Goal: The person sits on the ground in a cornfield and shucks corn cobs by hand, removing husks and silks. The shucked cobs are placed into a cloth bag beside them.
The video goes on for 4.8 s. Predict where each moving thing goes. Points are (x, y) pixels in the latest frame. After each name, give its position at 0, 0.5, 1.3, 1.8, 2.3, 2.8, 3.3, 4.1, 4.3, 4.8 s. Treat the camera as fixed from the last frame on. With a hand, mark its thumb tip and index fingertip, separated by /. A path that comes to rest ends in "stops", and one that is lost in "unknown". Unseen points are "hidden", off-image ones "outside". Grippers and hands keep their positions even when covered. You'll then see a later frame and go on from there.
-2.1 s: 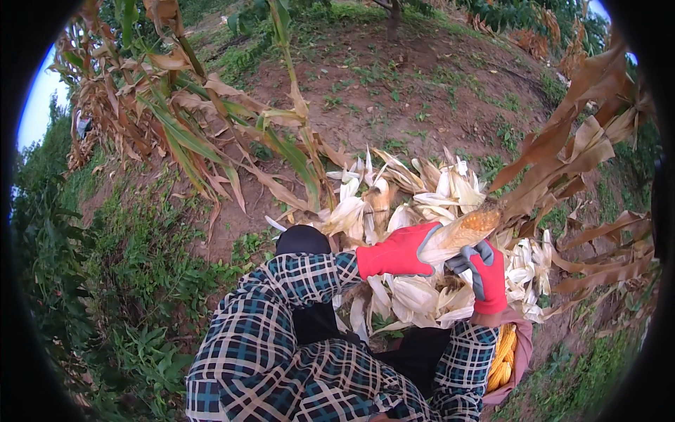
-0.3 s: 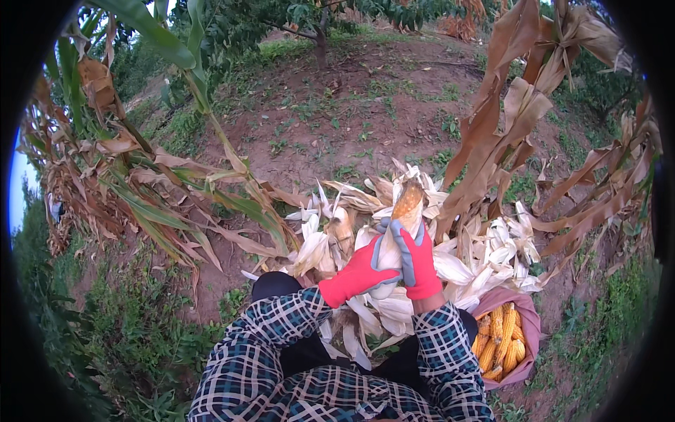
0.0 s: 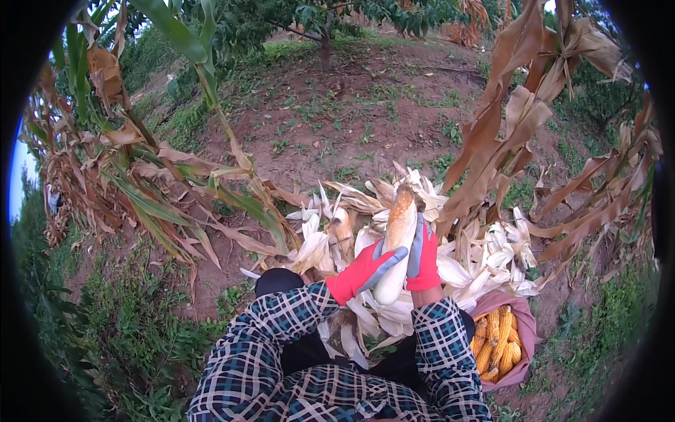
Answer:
ear of corn with pale husk: (397, 245) (366, 209) (385, 238) (378, 243) (382, 224) (388, 213) (393, 233) (483, 231) (475, 228) (433, 236)
left hand: (404, 247)/(404, 238) (372, 206)/(369, 199) (370, 205)/(375, 213) (378, 205)/(389, 205) (360, 164)/(393, 176) (353, 164)/(368, 174) (362, 171)/(374, 186) (380, 231)/(384, 240) (388, 249)/(377, 230) (398, 241)/(391, 231)
right hand: (419, 218)/(407, 215) (363, 253)/(381, 228) (387, 265)/(360, 263) (368, 280)/(365, 263) (379, 271)/(378, 245) (368, 229)/(381, 214) (397, 219)/(395, 208) (511, 208)/(508, 204) (486, 205)/(493, 199) (434, 215)/(437, 200)

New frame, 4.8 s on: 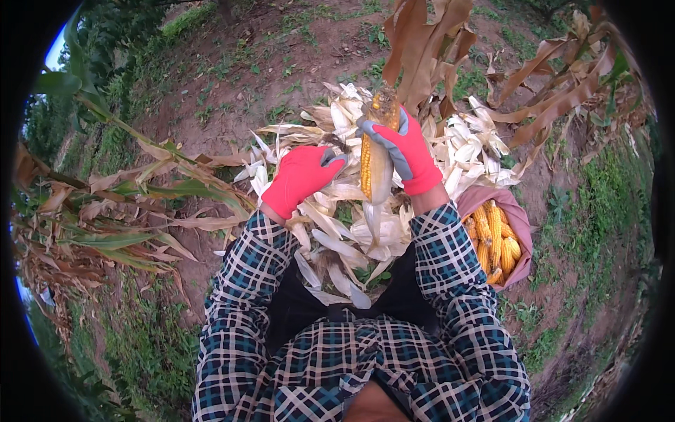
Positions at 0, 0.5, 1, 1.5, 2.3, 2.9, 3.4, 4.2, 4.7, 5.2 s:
ear of corn with pale husk: (378, 150) (352, 138) (343, 127) (346, 127) (334, 126) (365, 137) (351, 155) (345, 163) (343, 165) (341, 175)
left hand: (342, 166)/(332, 157) (359, 174)/(353, 146) (356, 170)/(328, 135) (359, 171)/(331, 133) (350, 165)/(323, 133) (366, 175)/(344, 139) (334, 157)/(328, 140) (345, 159)/(327, 132) (333, 146)/(328, 140) (330, 146)/(323, 147)
right hand: (370, 125)/(371, 107) (381, 100)/(351, 98) (358, 119)/(349, 115) (370, 121)/(363, 118) (353, 135)/(364, 110) (363, 125)/(361, 113) (361, 127)/(349, 123) (355, 130)/(339, 126) (356, 135)/(339, 133) (357, 134)/(337, 136)

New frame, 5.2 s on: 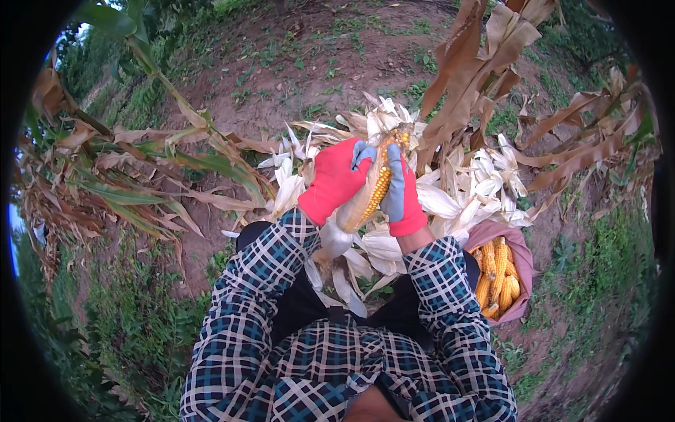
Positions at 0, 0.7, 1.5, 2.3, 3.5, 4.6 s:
ear of corn with pale husk: (372, 184) (391, 173) (374, 179) (436, 160) (436, 167) (399, 128)
left hand: (368, 154)/(361, 154) (388, 178)/(379, 143) (361, 170)/(353, 168) (344, 148)/(335, 131) (391, 209)/(387, 163) (383, 189)/(384, 159)
right hand: (395, 148)/(376, 146) (419, 140)/(399, 134) (373, 156)/(372, 147) (476, 134)/(466, 125) (488, 145)/(466, 129) (425, 143)/(418, 151)

